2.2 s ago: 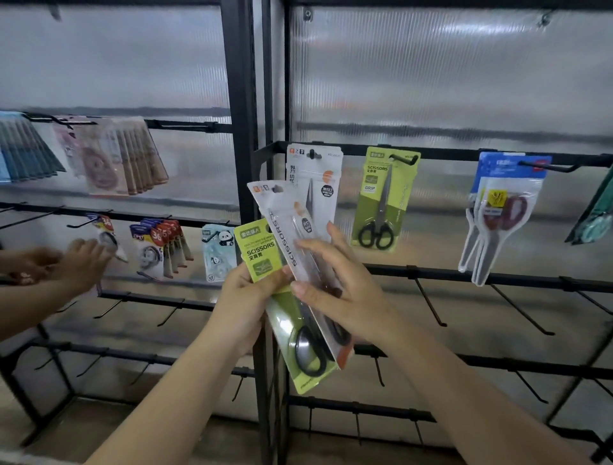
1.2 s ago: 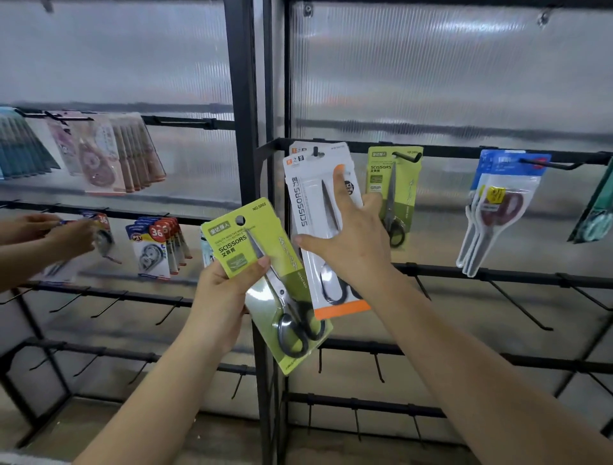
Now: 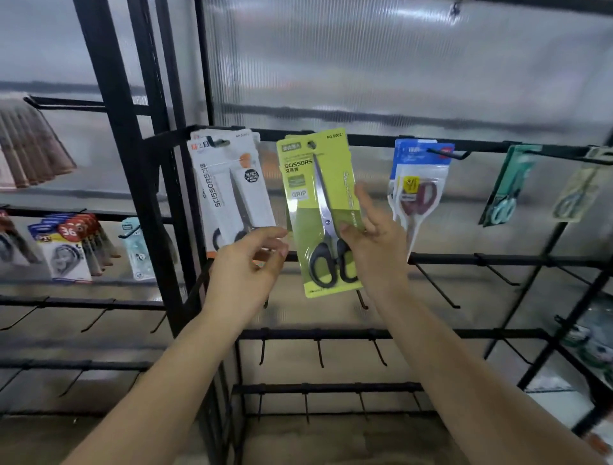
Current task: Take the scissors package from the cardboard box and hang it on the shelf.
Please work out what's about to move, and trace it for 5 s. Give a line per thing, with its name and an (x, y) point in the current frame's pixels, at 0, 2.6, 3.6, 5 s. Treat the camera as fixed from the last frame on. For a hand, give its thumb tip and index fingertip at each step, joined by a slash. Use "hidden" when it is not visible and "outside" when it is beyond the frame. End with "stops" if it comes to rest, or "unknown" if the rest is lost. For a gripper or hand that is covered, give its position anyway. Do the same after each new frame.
green scissors package: (323, 213) hidden (309, 183) (309, 183)
blue-topped scissors package: hidden outside (612, 428) (527, 337)
white and gold scissors package: hidden outside outside (445, 435)
green scissors package with white back: hidden outside (435, 368) (389, 318)
left hand: (284, 246)/(292, 229) outside (446, 369)/(434, 349) (404, 321)/(399, 295)
right hand: (341, 225)/(352, 182) outside (492, 368)/(486, 363) (421, 284)/(419, 238)

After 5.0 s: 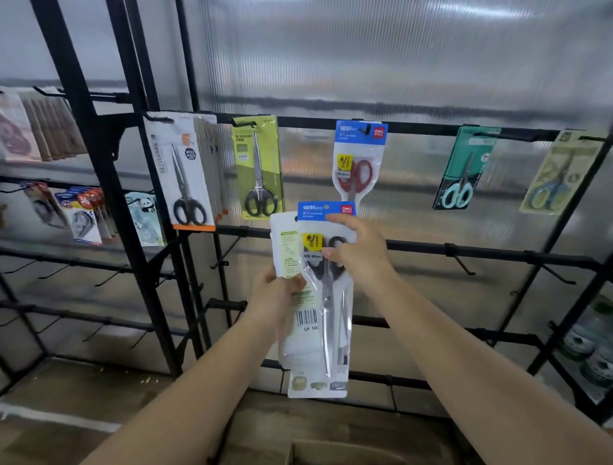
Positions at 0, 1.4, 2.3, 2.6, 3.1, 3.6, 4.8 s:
blue-topped scissors package: (326, 273) (360, 180) (357, 168) stops
white and gold scissors package: (318, 382) (313, 266) (351, 236) (343, 268) (307, 244) (292, 234) (268, 223)
white and gold scissors package: hidden (301, 221) (286, 255) (298, 300) (290, 344) (290, 332) (221, 337)
green scissors package with white back: (290, 278) (270, 225) (255, 256) (263, 263) (272, 286) (262, 279) (183, 271)
green scissors package with white back: hidden (281, 292) (271, 317) (263, 329) (282, 335) (281, 326) hidden
left hand: (304, 282)/(304, 259) (269, 221)/(271, 205) (255, 248)/(255, 239) (271, 251)/(274, 244) (273, 253)/(273, 248) (259, 245)/(257, 239) (185, 254)/(183, 252)
right hand: (321, 249)/(328, 209) (361, 167)/(373, 127) (378, 229)/(367, 214) (359, 239)/(341, 229) (346, 218)/(375, 183) (360, 213)/(360, 209) (299, 208)/(306, 195)

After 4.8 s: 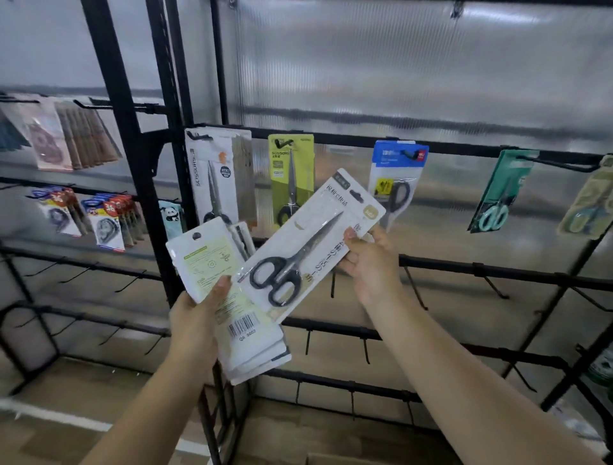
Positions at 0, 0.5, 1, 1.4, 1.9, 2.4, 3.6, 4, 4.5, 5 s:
white and gold scissors package: (308, 244) (350, 250) (498, 288) (518, 350) (390, 331) (224, 323) (247, 269) (209, 261) stops
white and gold scissors package: (263, 362) (302, 232) (418, 258) (430, 316) (303, 316) (191, 319) (223, 320) (232, 325) (268, 304) (273, 298)
green scissors package with white back: (225, 292) (276, 265) (391, 290) (405, 343) (278, 347) (155, 334) (195, 326) (203, 327) (196, 313) (215, 300)
left hand: (228, 276)/(224, 272) (280, 255)/(278, 245) (395, 279)/(392, 269) (415, 338)/(404, 327) (283, 326)/(274, 324) (164, 325)/(158, 319) (199, 318)/(198, 313) (204, 318)/(213, 313) (199, 302)/(204, 295) (214, 284)/(214, 269)
right hand: (341, 231)/(346, 216) (394, 240)/(397, 229) (535, 283)/(537, 275) (509, 332)/(503, 328) (377, 304)/(375, 292) (255, 297)/(252, 290) (278, 275)/(276, 276) (227, 333)/(224, 327) (282, 302)/(276, 296) (290, 285)/(280, 270)

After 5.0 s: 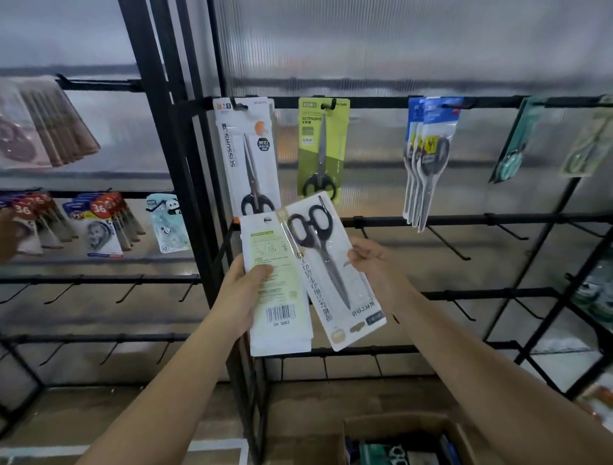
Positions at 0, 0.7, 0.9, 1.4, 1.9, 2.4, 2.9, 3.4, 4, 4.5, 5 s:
white and gold scissors package: (332, 271) (339, 296) (337, 300) (315, 263) (318, 271) (323, 257) (324, 271) (311, 278) (309, 279) (315, 286) (309, 283)
green scissors package with white back: (276, 283) (269, 322) (283, 343) (280, 318) (260, 315) (265, 309) (271, 314) (270, 309) (274, 303) (268, 317) (275, 276)
green scissors package with white back: hidden hidden hidden (312, 352) (299, 363) (285, 374) (270, 386) hidden hidden (266, 389) hidden
left hand: (272, 266)/(268, 251) (265, 288)/(270, 292) (269, 274)/(285, 291) (268, 279)/(265, 277) (258, 289)/(257, 289) (261, 284)/(261, 285) (265, 297)/(285, 288) (285, 291)/(287, 288) (275, 294)/(282, 291) (276, 303)/(286, 288) (283, 300)/(288, 273)
right hand: (348, 255)/(334, 242) (348, 271)/(329, 257) (341, 280)/(310, 262) (337, 250)/(367, 226) (343, 258)/(357, 235) (313, 252)/(304, 247) (315, 264)/(307, 254) (300, 272)/(306, 262) (301, 274)/(303, 265) (306, 280)/(300, 271) (301, 271)/(281, 266)

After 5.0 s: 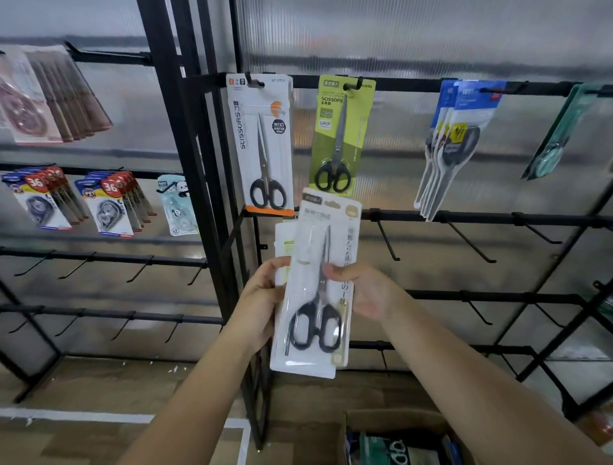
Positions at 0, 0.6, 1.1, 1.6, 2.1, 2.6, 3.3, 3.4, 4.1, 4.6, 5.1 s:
white and gold scissors package: (321, 278) (319, 270) (325, 272) (326, 277) (328, 270) (341, 263) (369, 245) (373, 240) (334, 261) (311, 306) (303, 285)
green scissors package with white back: (285, 268) (285, 260) (291, 262) (291, 266) (288, 256) (300, 250) (333, 226) (339, 221) (295, 262) (222, 300) (247, 297)
left hand: (293, 294)/(299, 266) (284, 275)/(291, 262) (294, 282)/(302, 278) (291, 286)/(300, 283) (290, 278)/(289, 281) (305, 269)/(302, 271) (316, 271)/(315, 294) (304, 245)/(302, 269) (292, 269)/(302, 262) (207, 288)/(218, 277) (233, 287)/(243, 280)
right hand: (314, 266)/(293, 258) (309, 265)/(303, 250) (317, 270)/(311, 251) (319, 273)/(309, 256) (319, 276)/(307, 253) (329, 260)/(316, 241) (360, 241)/(343, 219) (366, 232)/(348, 214) (335, 247)/(325, 231) (303, 303)/(308, 280) (303, 268)/(314, 249)

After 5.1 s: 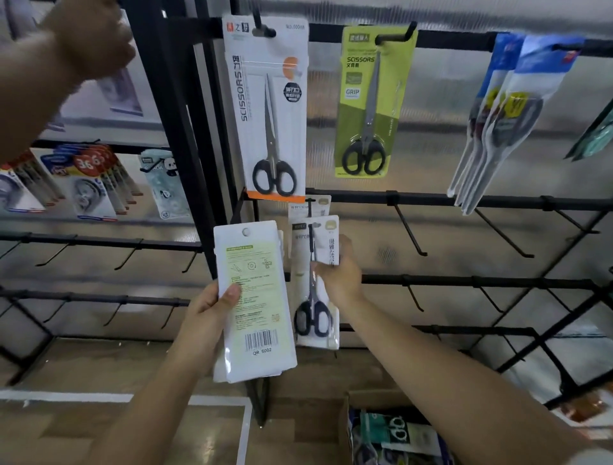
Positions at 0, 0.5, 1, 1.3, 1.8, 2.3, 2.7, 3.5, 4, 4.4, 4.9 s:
white and gold scissors package: (315, 282) (311, 236) hidden hidden hidden hidden (316, 254) stops
green scissors package with white back: (255, 300) (273, 291) (319, 270) (341, 270) (407, 208) (388, 160) (377, 144) (350, 140) (331, 120) (328, 133) (403, 113)
green scissors package with white back: hidden hidden (272, 235) (288, 237) (329, 216) (348, 143) (337, 147) (316, 127) (367, 53) (362, 81) (315, 162)
left hand: (238, 289)/(249, 280) (259, 279)/(266, 268) (303, 254)/(302, 238) (321, 248)/(310, 232) (334, 198)/(336, 182) (358, 158)/(366, 146) (344, 151)/(353, 134) (325, 151)/(343, 133) (338, 109)/(344, 96) (344, 122)/(355, 112) (306, 142)/(309, 125)
right hand: (315, 261)/(326, 240) (316, 249)/(322, 241) (348, 237)/(328, 249) (378, 227)/(330, 231) (407, 179)/(405, 167) (340, 143)/(391, 82) (348, 140)/(409, 68) (299, 145)/(367, 104) (297, 111)/(347, 81) (308, 134)/(341, 104) (346, 117)/(429, 55)

